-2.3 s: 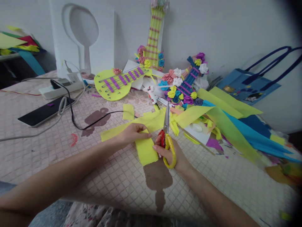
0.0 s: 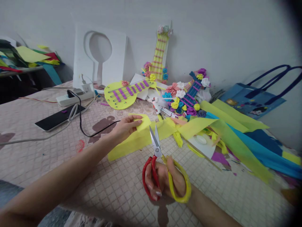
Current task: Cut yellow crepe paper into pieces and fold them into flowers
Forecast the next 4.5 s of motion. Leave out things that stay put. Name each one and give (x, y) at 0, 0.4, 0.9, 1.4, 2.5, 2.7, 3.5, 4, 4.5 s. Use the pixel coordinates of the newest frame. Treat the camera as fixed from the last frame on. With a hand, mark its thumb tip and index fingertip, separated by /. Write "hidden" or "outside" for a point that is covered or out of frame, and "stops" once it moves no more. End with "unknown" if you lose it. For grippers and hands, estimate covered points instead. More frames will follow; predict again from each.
small folded yellow crepe paper piece: (143, 122) (144, 122) (145, 123) (144, 124) (143, 123) (143, 123) (145, 127) (147, 131) (148, 132)
left hand: (143, 123)/(141, 119) (143, 123)/(142, 119) (146, 128)/(146, 115) (147, 130)/(147, 115) (145, 129)/(147, 113) (146, 130)/(148, 115) (148, 134)/(151, 121) (149, 137)/(152, 123) (149, 138)/(154, 125)
right hand: (171, 156)/(150, 176) (171, 155)/(151, 174) (170, 154)/(152, 172) (171, 154)/(152, 172) (171, 153)/(161, 175) (171, 152)/(155, 174) (173, 150)/(161, 174) (172, 150)/(157, 173) (172, 150)/(161, 173)

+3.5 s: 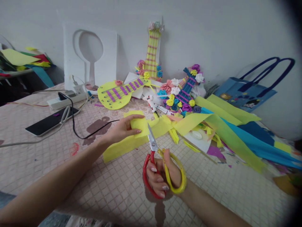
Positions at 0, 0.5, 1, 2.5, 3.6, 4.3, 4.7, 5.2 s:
red and yellow handled scissors: (157, 156) (157, 155) (157, 155) (158, 153) (163, 148) (163, 146) (164, 145) (175, 139)
small folded yellow crepe paper piece: (139, 125) (141, 129) (142, 130) (145, 134) (139, 127) (130, 119) stops
long yellow crepe paper strip: (136, 139) (136, 139) (136, 139) (136, 139) (136, 139) (136, 139) (134, 136) (140, 132)
left hand: (142, 132)/(145, 119) (143, 136)/(146, 121) (144, 137)/(148, 123) (145, 143)/(149, 136) (140, 131)/(142, 124) (125, 121)/(123, 121) (129, 137)/(124, 134) (135, 134)/(136, 132)
right hand: (167, 147)/(156, 171) (167, 147)/(152, 171) (167, 147)/(156, 170) (169, 146)/(155, 168) (173, 143)/(158, 161) (173, 141)/(159, 159) (175, 142)/(159, 158) (170, 141)/(166, 149)

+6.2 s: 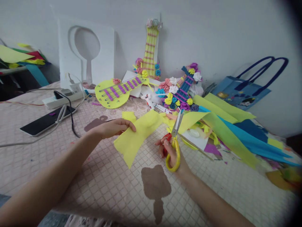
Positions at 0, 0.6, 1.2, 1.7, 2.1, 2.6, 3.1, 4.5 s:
red and yellow handled scissors: (173, 139) (171, 142) (179, 141) (172, 143) (171, 146) (167, 143) (171, 141) (167, 143)
long yellow crepe paper strip: (139, 132) (145, 138) (150, 141) (149, 139) (152, 131) (153, 132) (151, 134) (151, 136)
left hand: (131, 131)/(135, 132) (139, 133)/(146, 128) (142, 144)/(146, 135) (142, 143)/(144, 142) (142, 142)/(140, 143) (147, 139)/(148, 140) (146, 143)/(143, 142) (145, 146)/(140, 147)
right hand: (165, 140)/(164, 143) (156, 149)/(161, 146) (160, 144)/(167, 138) (158, 147)/(163, 144) (156, 149)/(161, 145) (153, 150)/(159, 148) (158, 145)/(163, 147) (155, 149)/(161, 147)

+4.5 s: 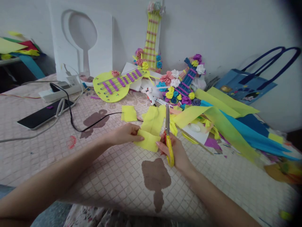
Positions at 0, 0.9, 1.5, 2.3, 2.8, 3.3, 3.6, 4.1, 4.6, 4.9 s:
red and yellow handled scissors: (168, 137) (167, 130) (170, 132) stops
left hand: (145, 140)/(140, 141) (141, 143)/(142, 137) (141, 143)/(142, 137) (145, 144)/(145, 146) (133, 167)/(142, 151) (129, 165)/(140, 150) (137, 175)/(148, 154) (125, 153)/(135, 142) (141, 139)/(141, 135) (142, 141)/(138, 138)
right hand: (156, 142)/(161, 141) (170, 138)/(171, 131) (146, 168)/(141, 146) (147, 177)/(143, 149) (147, 177)/(142, 151) (154, 183)/(150, 157) (155, 182)/(150, 158) (164, 159)/(159, 149) (157, 141)/(156, 139) (153, 146)/(156, 141)

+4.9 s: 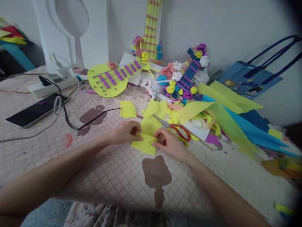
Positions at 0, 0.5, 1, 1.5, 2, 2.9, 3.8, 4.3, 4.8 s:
left hand: (143, 139)/(138, 135) (141, 144)/(143, 138) (141, 138)/(143, 133) (135, 147)/(136, 148) (141, 132)/(141, 132) (140, 136)/(139, 133) (139, 143)/(140, 135) (139, 143)/(141, 135) (139, 143)/(141, 132)
right hand: (153, 144)/(156, 139) (154, 150)/(154, 140) (157, 146)/(156, 140) (151, 158)/(154, 154) (168, 138)/(172, 135) (161, 139)/(162, 139) (157, 143)/(159, 138) (157, 143)/(159, 141) (161, 144)/(157, 137)

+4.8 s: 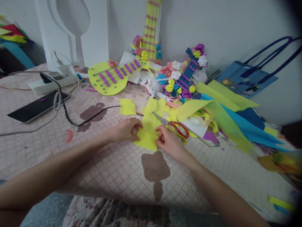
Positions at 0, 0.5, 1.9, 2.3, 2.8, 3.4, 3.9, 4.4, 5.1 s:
left hand: (139, 139)/(141, 129) (138, 139)/(141, 135) (136, 141)/(141, 133) (137, 140)/(142, 132) (138, 143)/(142, 133) (138, 138)/(141, 129) (134, 172)/(145, 148) (139, 133)/(142, 129) (146, 130)/(136, 130)
right hand: (160, 140)/(156, 134) (160, 141)/(156, 134) (145, 156)/(141, 138) (144, 168)/(141, 142) (144, 169)/(140, 144) (164, 176)/(162, 151) (156, 186)/(152, 155) (175, 135)/(176, 131) (176, 126)/(179, 126)

